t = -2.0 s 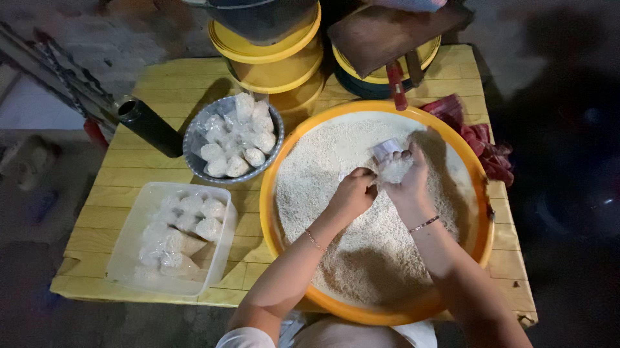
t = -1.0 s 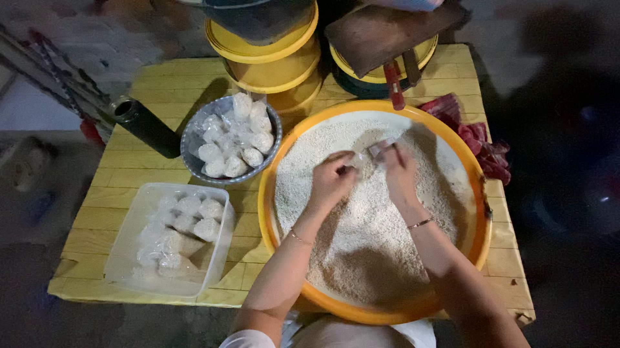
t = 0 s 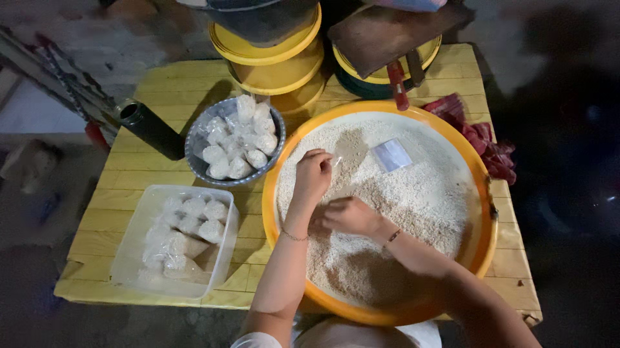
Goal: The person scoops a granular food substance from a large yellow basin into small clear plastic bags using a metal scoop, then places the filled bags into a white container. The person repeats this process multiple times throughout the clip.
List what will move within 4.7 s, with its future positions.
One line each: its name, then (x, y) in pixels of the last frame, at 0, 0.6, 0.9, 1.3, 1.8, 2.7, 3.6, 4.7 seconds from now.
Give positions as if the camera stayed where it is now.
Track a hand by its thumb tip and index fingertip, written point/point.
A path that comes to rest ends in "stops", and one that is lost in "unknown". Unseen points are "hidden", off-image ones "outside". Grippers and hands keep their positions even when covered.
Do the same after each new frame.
small clear plastic bag: (331, 168) (370, 184) (376, 189) (377, 189) (352, 179) (311, 160) (279, 175) (345, 199)
left hand: (326, 162)/(330, 156) (368, 186)/(370, 171) (373, 187)/(377, 173) (376, 188)/(379, 173) (353, 175)/(356, 160) (306, 154)/(305, 139) (276, 162)/(272, 144) (345, 187)/(351, 172)
right hand: (320, 219)/(327, 218) (410, 145)/(406, 154) (418, 146)/(410, 161) (418, 148)/(410, 165) (409, 139)/(399, 149) (351, 166)/(344, 161) (291, 201)/(301, 193) (357, 259)/(364, 250)

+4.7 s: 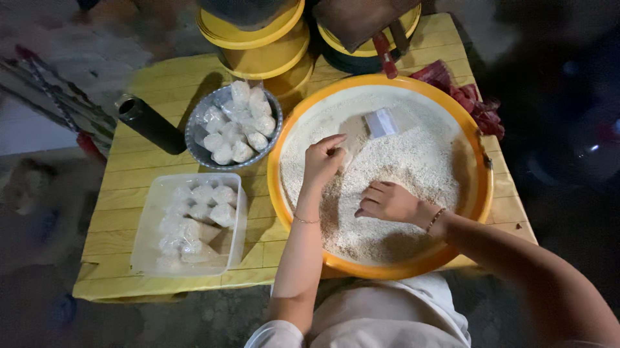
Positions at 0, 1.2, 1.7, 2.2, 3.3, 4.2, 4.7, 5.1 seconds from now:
small clear plastic bag: (343, 160) (345, 157) (330, 139) (338, 145) (365, 141) (332, 149) (208, 223) (221, 217)
left hand: (342, 149)/(346, 134) (346, 152)/(349, 149) (330, 130)/(329, 124) (328, 139)/(334, 133) (363, 144)/(363, 127) (315, 148)/(311, 127) (204, 219)/(190, 207) (216, 214)/(201, 210)
right hand: (360, 215)/(366, 206) (392, 106)/(387, 112) (351, 115)/(360, 128) (364, 100)/(373, 117) (396, 94)/(389, 116) (355, 132)/(362, 128) (352, 135)/(360, 131) (354, 138)/(361, 132)

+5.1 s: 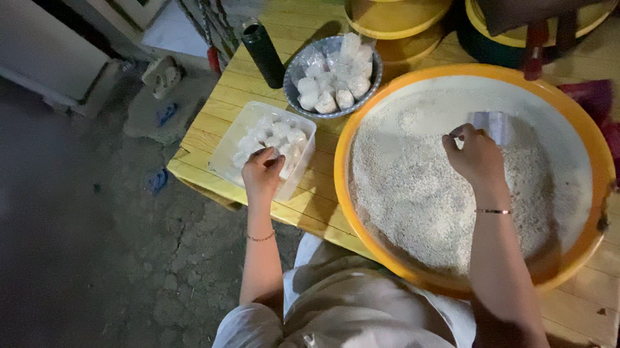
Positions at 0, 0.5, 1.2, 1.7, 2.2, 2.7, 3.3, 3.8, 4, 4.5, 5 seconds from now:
small clear plastic bag: hidden hidden hidden (492, 102) (459, 119) (464, 112) (465, 110) (466, 108) (469, 106) (463, 119) (461, 122)
left hand: (282, 158)/(272, 149) (325, 133)/(313, 114) (436, 126)/(438, 116) (448, 128)/(443, 105) (437, 120)/(437, 117) (432, 114)/(430, 119) (437, 110)/(430, 121) (429, 107)/(432, 116) (425, 105)/(438, 110) (443, 124)/(442, 109) (441, 123)/(439, 130)
right hand: (445, 139)/(456, 136) (526, 126)/(532, 135) (499, 134)/(510, 133) (497, 115)/(493, 115) (490, 115)/(488, 114) (500, 111)/(495, 112) (493, 112)/(491, 112) (497, 109)/(493, 111) (501, 109)/(498, 109) (495, 108)/(498, 103) (492, 112)/(492, 111)

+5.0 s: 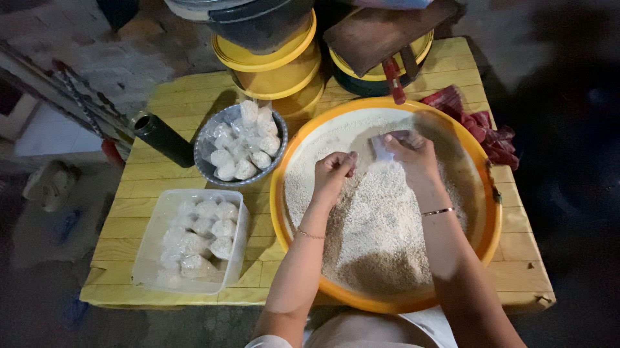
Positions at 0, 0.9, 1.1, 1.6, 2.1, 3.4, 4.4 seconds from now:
small clear plastic bag: (368, 153) (353, 159) (357, 158) (342, 157) (350, 151) (350, 156) (355, 181)
left hand: (353, 158)/(354, 164) (343, 155)/(347, 158) (357, 161)/(352, 167) (342, 154)/(329, 141) (358, 165)/(351, 147) (341, 153)/(330, 140) (357, 170)/(356, 167)
right hand: (387, 139)/(387, 138) (358, 158)/(369, 148) (366, 153)/(375, 144) (359, 171)/(349, 158) (358, 166)/(354, 149) (375, 169)/(363, 154) (378, 185)/(378, 181)

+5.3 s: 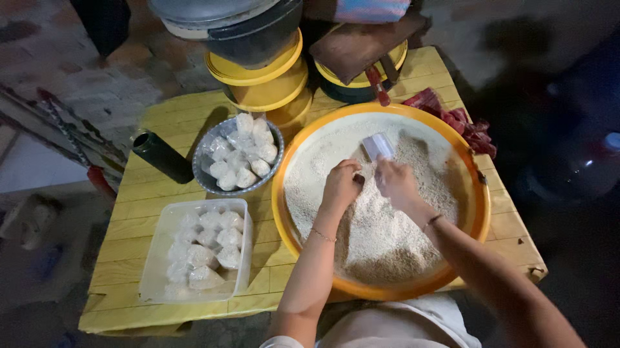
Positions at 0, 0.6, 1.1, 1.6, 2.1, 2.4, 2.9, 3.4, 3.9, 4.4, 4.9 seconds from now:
small clear plastic bag: (360, 180) (365, 180) (367, 179) (353, 177) (349, 177) (350, 179) (352, 178) (354, 177) (354, 179) (350, 170) (358, 160)
left hand: (359, 176)/(359, 169) (363, 178)/(364, 166) (365, 177)/(363, 166) (351, 169)/(355, 159) (349, 165)/(347, 155) (348, 167)/(346, 156) (354, 172)/(353, 158) (354, 172)/(353, 157) (352, 173)/(351, 160) (343, 165)/(343, 151) (347, 158)/(346, 155)
right hand: (378, 159)/(376, 180) (394, 132)/(390, 143) (386, 130)/(381, 141) (396, 132)/(392, 143) (355, 238)/(354, 225) (357, 232)/(352, 229) (383, 122)/(381, 135) (372, 117)/(372, 130) (355, 124)/(357, 139) (356, 170)/(350, 161) (367, 154)/(365, 149)

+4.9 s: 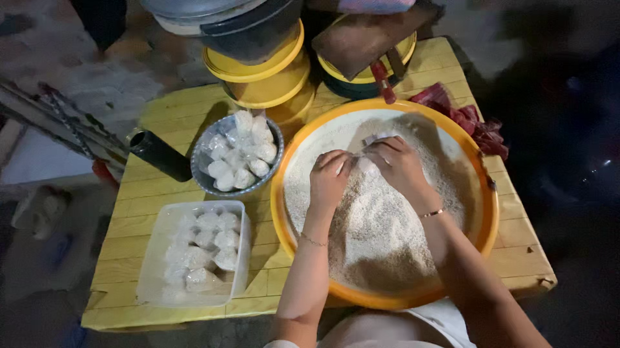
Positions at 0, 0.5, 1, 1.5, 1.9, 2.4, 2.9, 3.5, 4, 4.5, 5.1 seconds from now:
small clear plastic bag: (360, 164) (345, 176) (345, 175) (347, 183) (350, 180) (349, 179) (346, 177) (346, 173) (333, 184) (249, 232) (226, 276)
left hand: (348, 162)/(348, 159) (342, 164)/(343, 159) (343, 165)/(345, 157) (348, 172)/(344, 157) (353, 173)/(345, 160) (352, 174)/(346, 159) (341, 171)/(344, 157) (338, 170)/(338, 167) (327, 179)/(323, 174) (242, 237)/(243, 227) (216, 280)/(217, 277)
right hand: (369, 159)/(367, 154) (378, 154)/(380, 148) (367, 228)/(377, 215) (394, 168)/(383, 160) (382, 115)/(377, 124) (373, 111)/(374, 127) (378, 118)/(388, 136) (351, 175)/(352, 166) (349, 175)/(346, 171) (334, 199)/(331, 179) (353, 203)/(349, 188)

